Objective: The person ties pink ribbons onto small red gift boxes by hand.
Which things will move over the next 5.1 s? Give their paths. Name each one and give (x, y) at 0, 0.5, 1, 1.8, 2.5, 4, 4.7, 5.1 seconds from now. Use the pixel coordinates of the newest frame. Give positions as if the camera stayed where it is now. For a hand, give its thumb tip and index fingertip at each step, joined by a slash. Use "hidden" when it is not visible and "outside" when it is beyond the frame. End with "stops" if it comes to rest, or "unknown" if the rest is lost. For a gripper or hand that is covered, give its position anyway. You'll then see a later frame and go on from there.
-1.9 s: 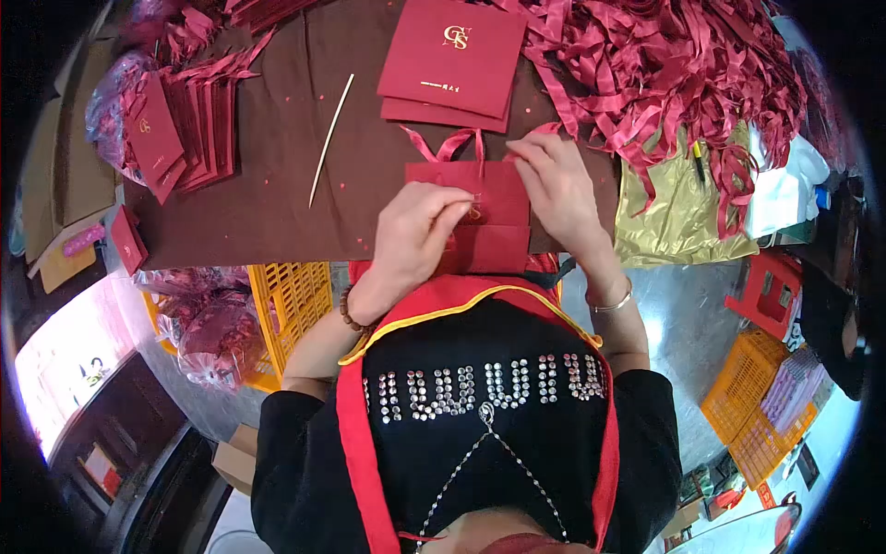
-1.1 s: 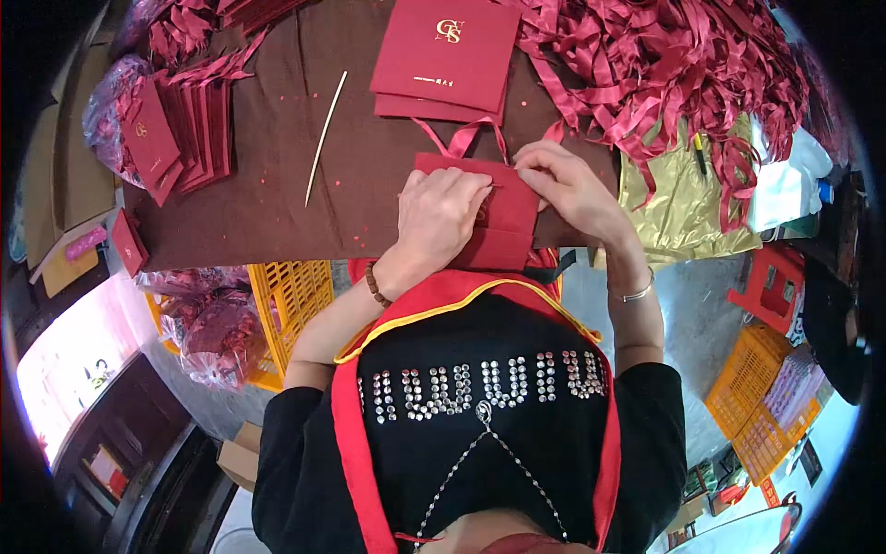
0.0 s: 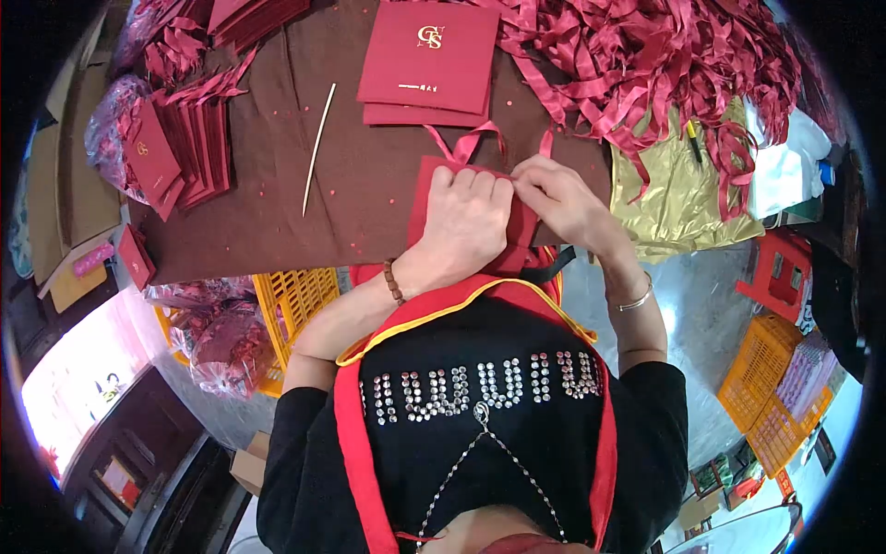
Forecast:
red paper gift bag with gold logo: (512, 226) (431, 206) (472, 245) (446, 236) (442, 237) (444, 225) (439, 238) (451, 232)
pink satin ribbon: (498, 140) (500, 137) (475, 232) (462, 259) (490, 183) (439, 190) (433, 204) (451, 197)
left hand: (497, 208)/(495, 200) (509, 217)/(506, 209) (482, 178)/(472, 175) (485, 196)/(474, 197) (568, 21)/(554, 36) (406, 164)/(410, 158) (396, 171)/(390, 163) (398, 164)/(399, 154)
right hand: (521, 189)/(519, 184) (528, 192)/(527, 187) (509, 222)/(509, 189) (503, 218)/(503, 202) (493, 225)/(494, 208) (424, 182)/(421, 180) (431, 197)/(423, 193) (440, 186)/(434, 182)

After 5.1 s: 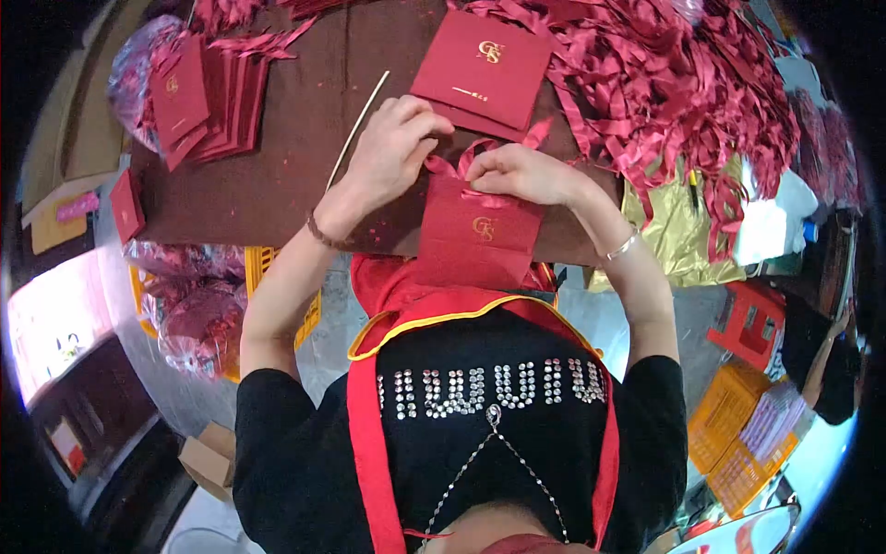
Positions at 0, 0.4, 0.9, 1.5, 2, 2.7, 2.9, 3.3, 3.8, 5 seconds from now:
red paper gift bag with gold logo: (479, 233) (507, 238) (502, 235) (475, 230) (472, 232) (488, 218) (487, 197) (365, 171) (262, 183) (236, 202)
pink satin ribbon: (485, 199) (437, 161) (431, 164) (487, 202) (473, 198) (495, 187) (499, 160) (366, 122) (246, 152) (221, 170)
left hand: (445, 157)/(451, 148) (495, 216)/(497, 204) (483, 222)/(486, 211) (425, 157)/(435, 140) (420, 149)/(415, 144) (440, 248)/(425, 208) (442, 235)/(419, 184) (300, 209)/(280, 167) (222, 225)/(208, 201) (443, 66)/(429, 55)
right hand: (478, 186)/(470, 184) (479, 182)/(469, 183) (467, 184)/(461, 183) (468, 188)/(447, 179) (463, 191)/(437, 184) (532, 203)/(546, 180) (535, 189)/(558, 163) (460, 161)/(460, 120) outside (526, 130)/(544, 92)

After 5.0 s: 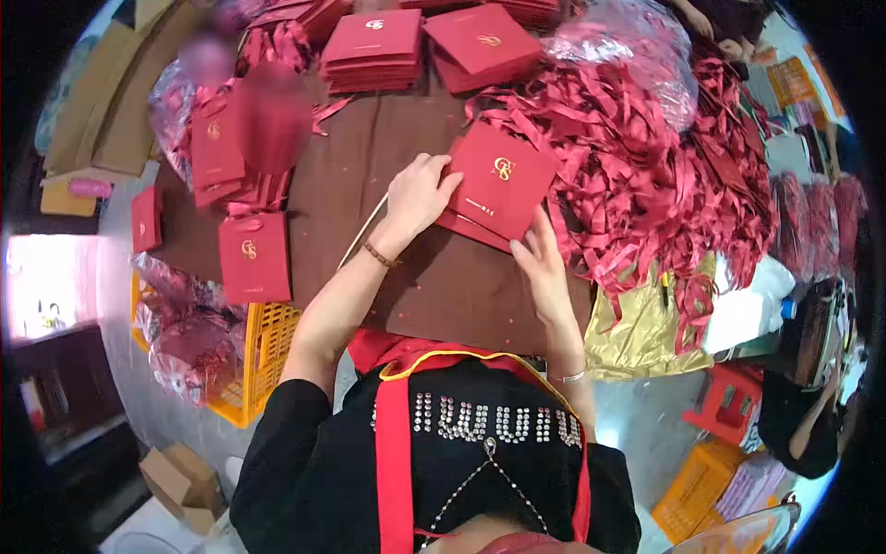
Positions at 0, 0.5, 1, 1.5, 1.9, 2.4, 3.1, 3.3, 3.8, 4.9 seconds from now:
red paper gift bag with gold logo: (498, 179) (501, 253) (498, 296) (496, 299) (495, 303) (495, 304) (498, 308) stops
pink satin ribbon: hidden hidden hidden (435, 98) (403, 215) (382, 212) (391, 219) (392, 218) (395, 218) (414, 210)
left hand: (454, 176)/(443, 162) (455, 235)/(450, 221) (535, 197)/(548, 190) (294, 42)/(317, 35) (468, 265)/(468, 261) (479, 277)/(479, 271) (489, 269)/(488, 266) (490, 269)/(488, 266) (492, 270)/(490, 269) (498, 273)/(494, 267)
right hand: (514, 246)/(536, 208) (549, 268)/(580, 233) (516, 282)/(530, 254) (524, 274)/(528, 266) (520, 274)/(528, 266) (513, 271)/(504, 263) (511, 278)/(504, 261) stops

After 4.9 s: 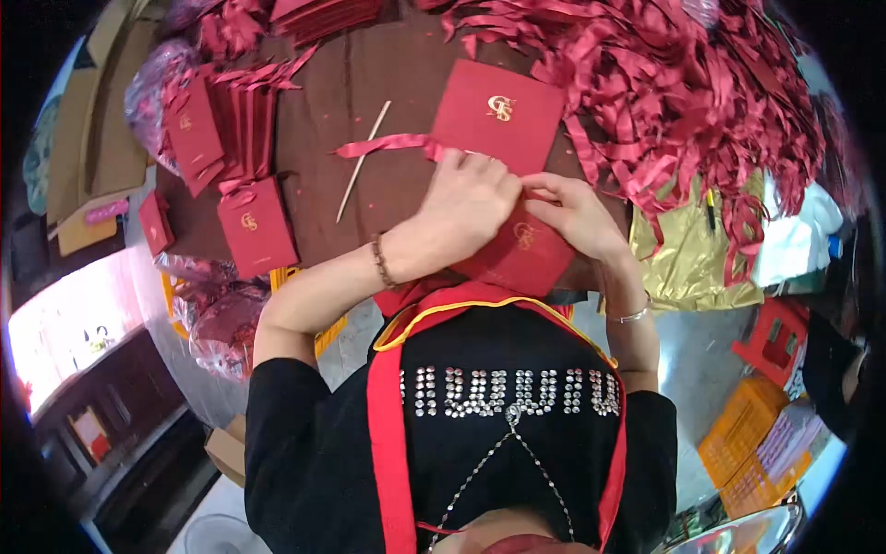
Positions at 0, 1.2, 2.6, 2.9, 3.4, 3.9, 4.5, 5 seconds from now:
red paper gift bag with gold logo: (518, 242) (497, 247) (511, 238) (509, 237) (505, 238) (509, 247) stops
pink satin ribbon: (395, 143) (468, 206) (483, 228) (456, 249) (439, 207) (532, 171) stops
left hand: (508, 199)/(502, 193) (489, 215)/(486, 216) (466, 269)/(463, 267) (401, 305)/(434, 277) (383, 209)/(393, 207) (514, 195)/(518, 189) (524, 211)/(538, 180) (521, 220)/(520, 211)
right hand: (532, 205)/(521, 184) (515, 238)/(505, 214) (521, 204)/(515, 183) (520, 201)/(516, 179) (570, 210)/(569, 193) (551, 235)/(552, 211) (553, 218)/(551, 215) (548, 223)/(547, 216)

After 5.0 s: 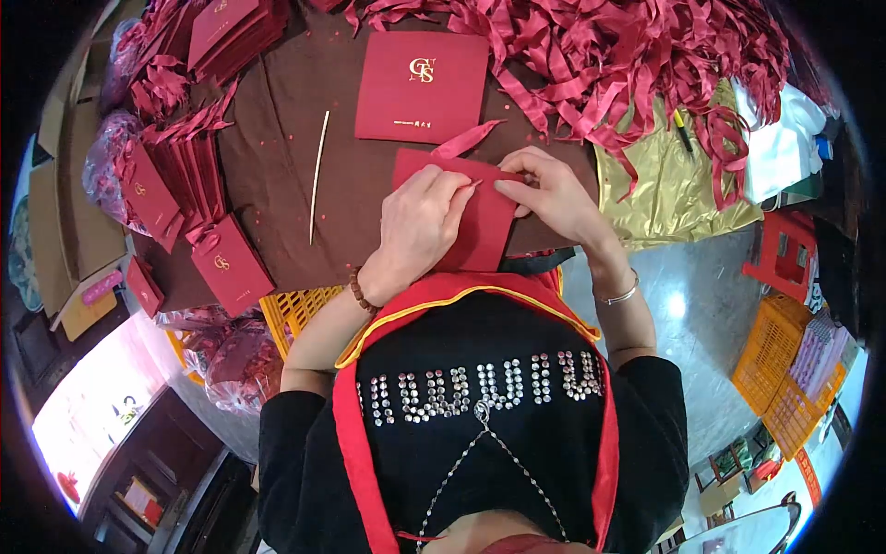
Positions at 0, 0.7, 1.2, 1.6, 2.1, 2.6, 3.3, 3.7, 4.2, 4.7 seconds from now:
red paper gift bag with gold logo: (469, 222) (482, 227) (486, 228) (489, 232) (475, 224) (483, 226) (484, 227) (481, 228) (475, 229) (470, 231)
left hand: (466, 191)/(464, 182) (479, 190)/(468, 194) (483, 192)/(474, 198) (485, 198)/(475, 209) (470, 188)/(463, 189) (479, 193)/(473, 196) (475, 205)/(469, 203) (472, 205)/(468, 205) (474, 197)/(466, 196) (468, 205)/(469, 191)
right hand: (500, 186)/(498, 180) (502, 190)/(506, 178) (501, 196)/(502, 188) (503, 199)/(505, 192) (498, 197)/(497, 184) (500, 199)/(499, 188) (499, 202)/(498, 196) (497, 203)/(498, 199) (495, 207)/(496, 203) (491, 204)/(490, 195)

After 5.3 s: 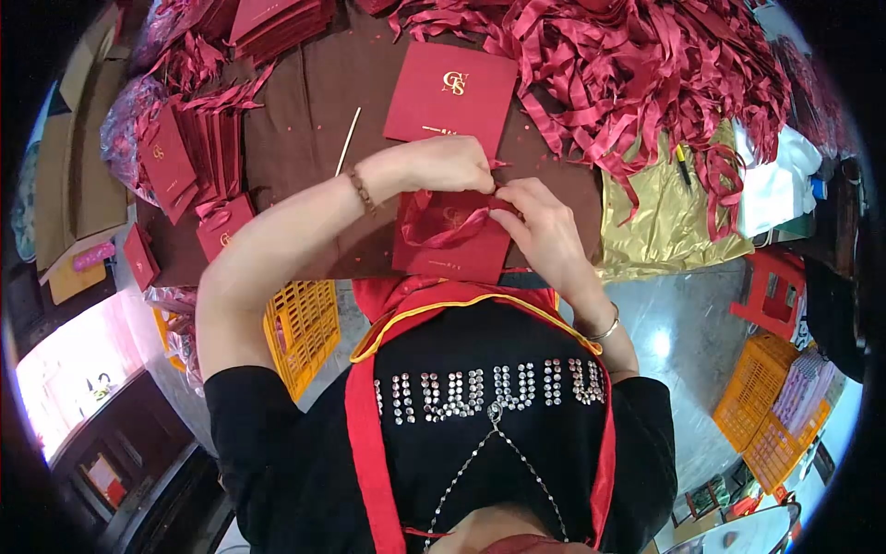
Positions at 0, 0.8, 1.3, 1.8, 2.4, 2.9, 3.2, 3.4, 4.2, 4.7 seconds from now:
red paper gift bag with gold logo: (451, 233) (447, 240) (448, 235) (457, 207) (479, 191) (494, 214) (484, 226) (476, 234) (482, 223) (492, 223)
pink satin ribbon: (446, 237) (449, 241) (503, 176) (495, 189) (454, 102) (450, 136) (543, 138) (433, 141) stops
pink satin ribbon: hidden hidden hidden hidden hidden hidden hidden (542, 106) (338, 26) (370, 143)
left hand: (484, 187)/(473, 190) (494, 143)/(486, 144) (594, 110)/(585, 115) (443, 83)/(456, 79) (432, 182)/(434, 166) (448, 225)/(434, 186) (500, 135)/(505, 122) (557, 168)/(572, 160) (218, 42)/(239, 1) (451, 205)/(453, 196)
right hand: (496, 213)/(501, 196) (491, 222)/(490, 215) (494, 212)/(494, 209) (527, 213)/(522, 194) (576, 153)/(563, 137) (522, 187)/(526, 170) (499, 200)/(505, 175) (480, 207)/(485, 176) (489, 193)/(494, 163) (497, 191)/(499, 166)

